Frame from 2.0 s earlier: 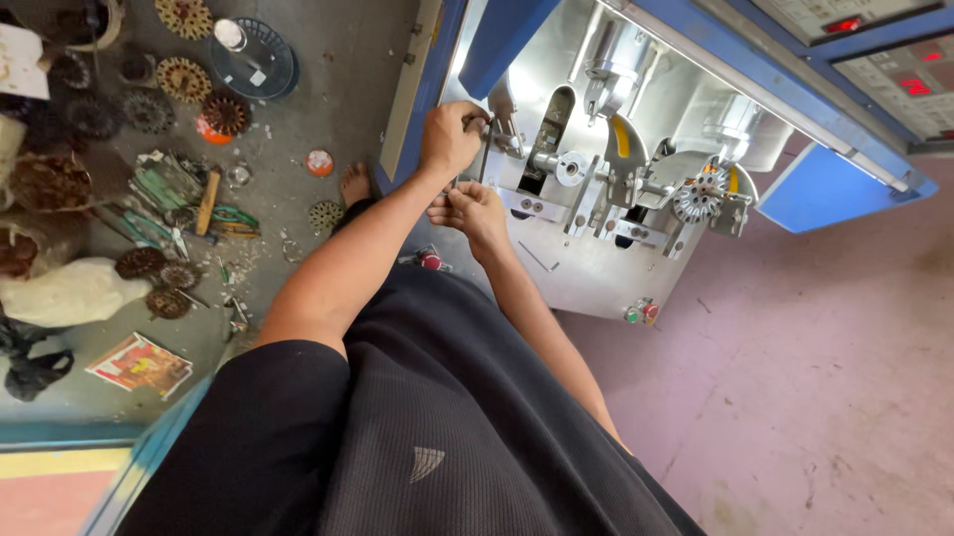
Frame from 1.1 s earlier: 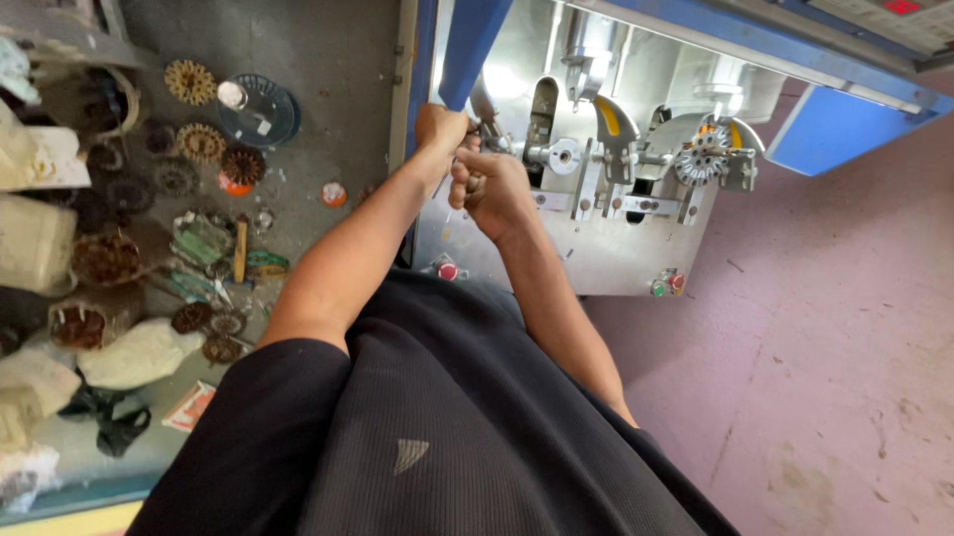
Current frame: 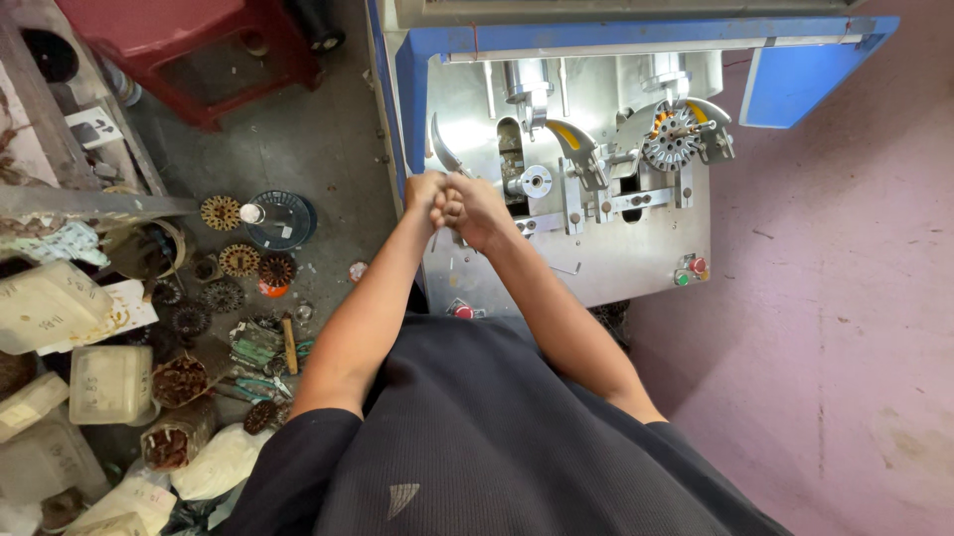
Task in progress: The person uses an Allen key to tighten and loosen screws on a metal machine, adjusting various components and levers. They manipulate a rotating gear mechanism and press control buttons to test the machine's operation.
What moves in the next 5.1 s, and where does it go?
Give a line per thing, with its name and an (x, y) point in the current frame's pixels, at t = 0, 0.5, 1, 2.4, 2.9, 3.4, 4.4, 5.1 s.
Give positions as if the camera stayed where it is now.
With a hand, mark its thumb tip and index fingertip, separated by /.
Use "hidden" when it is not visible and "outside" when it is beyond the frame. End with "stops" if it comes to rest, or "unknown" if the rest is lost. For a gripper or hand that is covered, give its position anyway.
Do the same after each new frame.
large silver Allen key: (438, 229) (447, 226) (438, 227) (488, 249) (491, 243) (486, 245) (485, 239) hidden
left hand: (443, 175)/(444, 182) (449, 180)/(450, 176) (447, 178)/(450, 176) (459, 242)/(457, 239) (463, 239)/(460, 236) (463, 236)/(464, 235) (453, 232)/(474, 232) (455, 233)/(479, 235)
right hand: (446, 177)/(444, 190) (449, 251)/(447, 261) (437, 239)/(438, 255) (515, 248)/(515, 252) (505, 236)/(499, 239) (500, 243)/(501, 246) (479, 240)/(500, 241) (459, 230)/(493, 261)

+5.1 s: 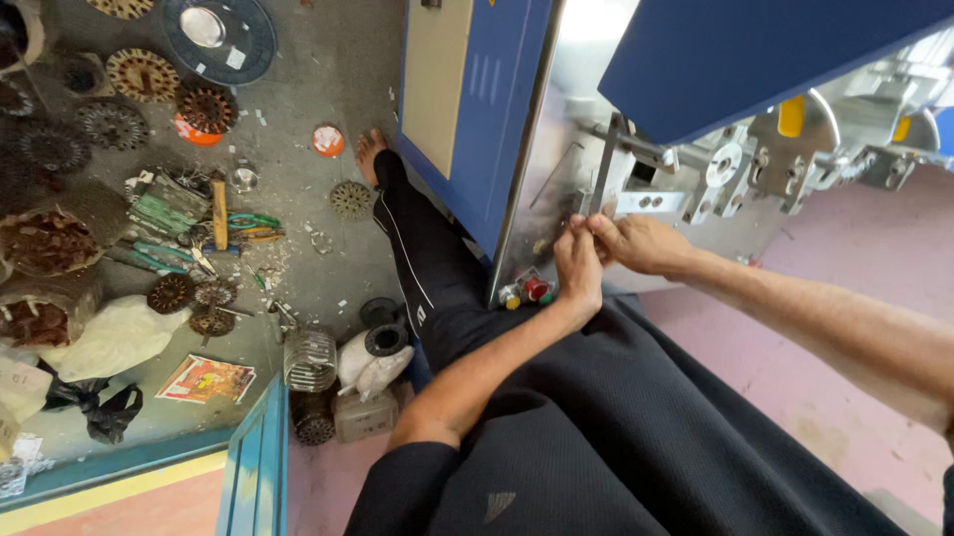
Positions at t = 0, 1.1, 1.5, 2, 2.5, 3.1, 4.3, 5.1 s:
large silver Allen key: hidden (510, 234) (497, 225) (462, 230) (489, 237) (503, 226) (558, 263) (573, 254)
left hand: (571, 216)/(599, 225) (482, 194)/(494, 190) (547, 219)/(537, 202) (541, 256)/(535, 242) (563, 260)/(547, 251) (574, 253)/(562, 247) (622, 286)/(612, 282) (633, 283)/(631, 275)
right hand: (588, 220)/(601, 258) (522, 232)/(518, 226) (504, 241)/(491, 233) (479, 254)/(470, 251) (577, 343)/(566, 343) (779, 191)/(868, 150) (804, 192)/(848, 166) (793, 193)/(861, 158)

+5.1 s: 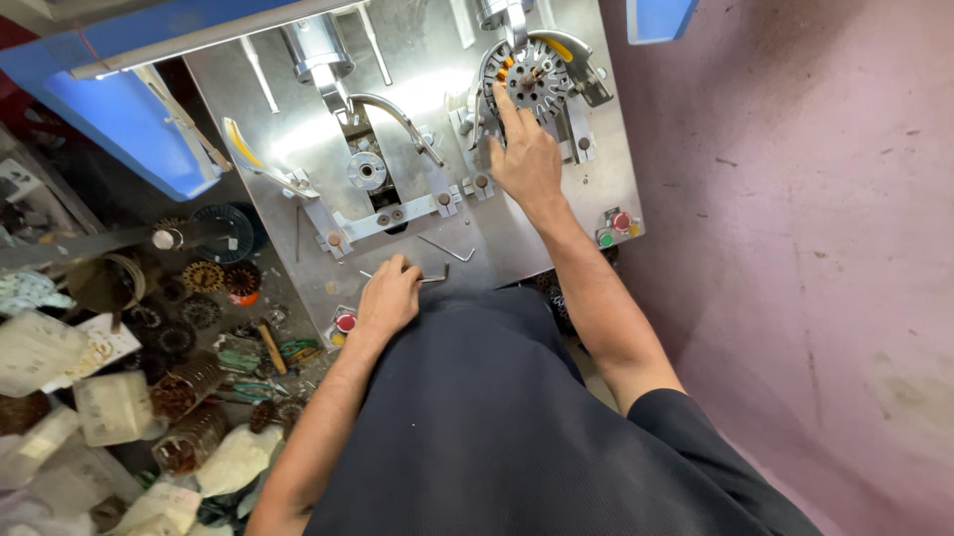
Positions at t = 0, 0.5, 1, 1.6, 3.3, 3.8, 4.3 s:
large silver Allen key: (413, 278) (460, 174) stops
left hand: (420, 285)/(418, 279) (435, 278)/(455, 243) (470, 290)/(481, 249) (504, 269)/(514, 244) unknown
right hand: (489, 140)/(498, 81) (648, 246)/(672, 214) outside outside outside outside outside

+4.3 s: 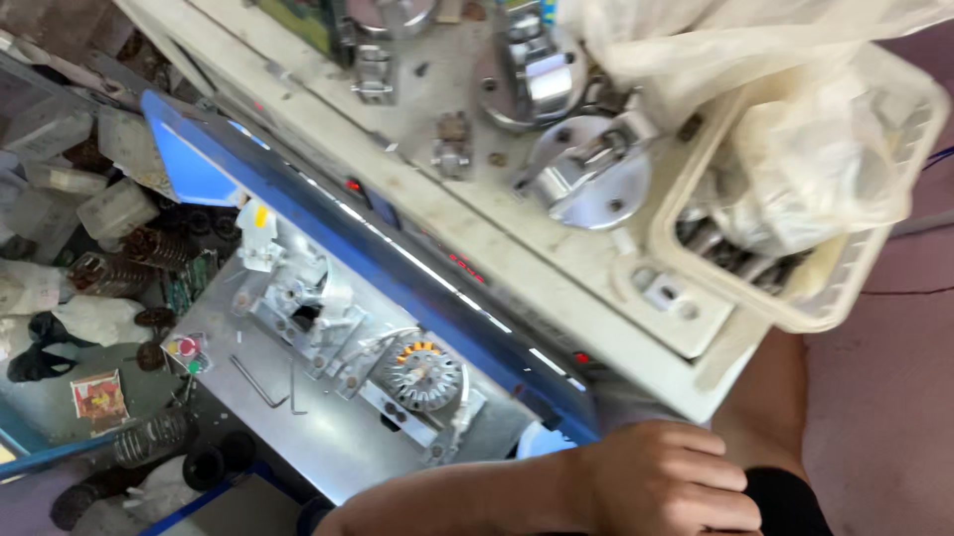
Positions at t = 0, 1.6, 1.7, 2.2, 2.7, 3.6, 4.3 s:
curved metal guide arm with yellow label: (259, 238) (259, 238) (259, 238) (259, 238) (378, 247) (378, 264) (372, 261)
left hand: (745, 533)/(714, 520) (259, 489)/(245, 495) (225, 470)/(214, 477) (212, 293)/(214, 269) (276, 246)/(286, 220) (279, 241)/(296, 235) (269, 237)/(283, 234)

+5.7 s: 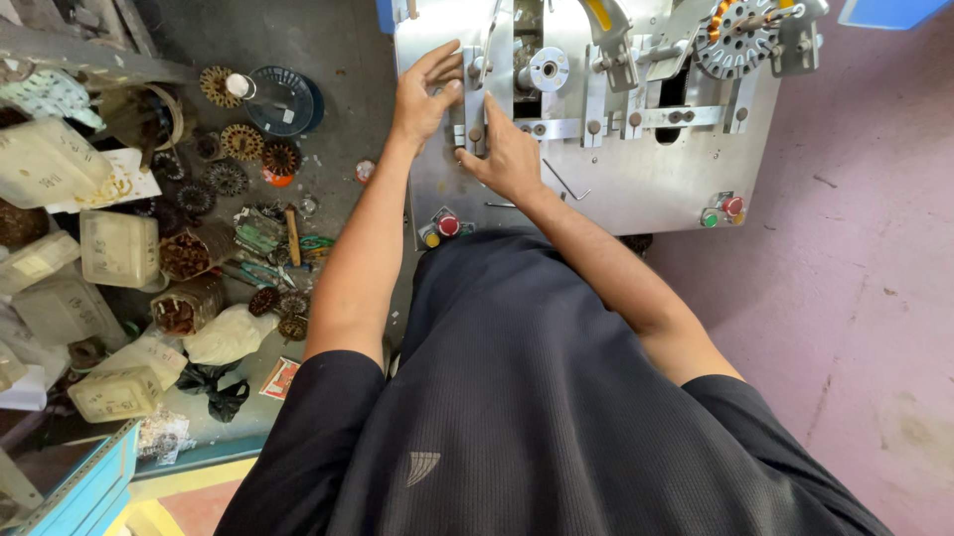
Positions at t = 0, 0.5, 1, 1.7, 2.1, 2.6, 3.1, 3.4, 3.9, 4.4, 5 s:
left hand: (459, 86)/(454, 43) (473, 92)/(460, 43) (475, 93)/(460, 43) (468, 88)/(458, 40) (473, 91)/(463, 44) (478, 94)/(467, 34) (480, 108)/(479, 40) (480, 110)/(480, 43) (475, 106)/(469, 43) (476, 173)/(462, 112) (507, 160)/(474, 113)
right hand: (459, 156)/(489, 91) (462, 151)/(489, 88) (465, 152)/(490, 89) (462, 154)/(488, 87) (463, 156)/(495, 90) (466, 150)/(498, 101) (464, 153)/(489, 115) (466, 155)/(489, 117) (476, 166)/(495, 123) (554, 220)/(572, 229) (610, 190)/(619, 194)

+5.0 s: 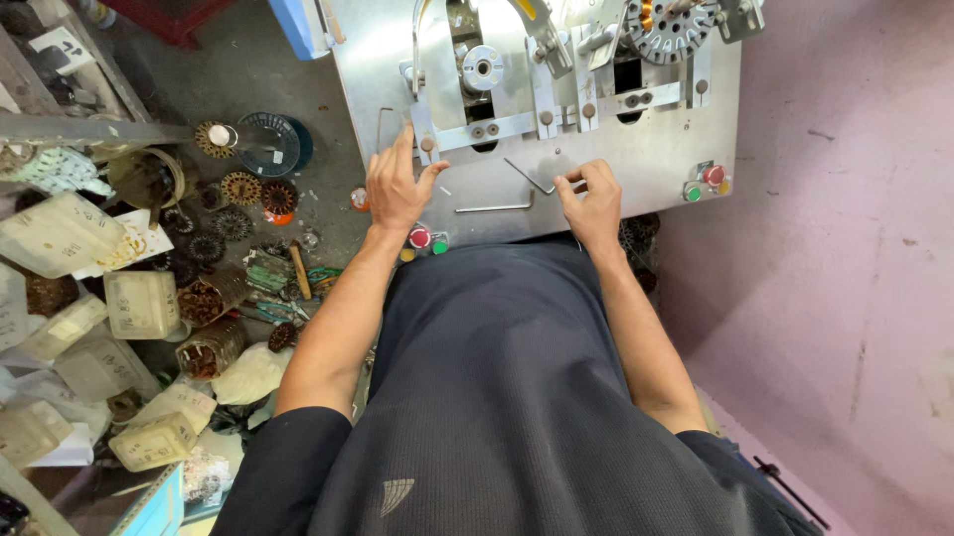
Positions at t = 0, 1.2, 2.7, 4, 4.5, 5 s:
left hand: (448, 164)/(406, 123) (463, 144)/(425, 110) (689, 26)/outside (412, 81)/(409, 63) (411, 71)/(413, 53) (413, 72)/(412, 55)
right hand: (556, 178)/(567, 180) (650, 83)/(734, 40) (676, 23)/(721, 17) (425, 151)/(441, 91) (422, 156)/(433, 79) (424, 159)/(435, 78)

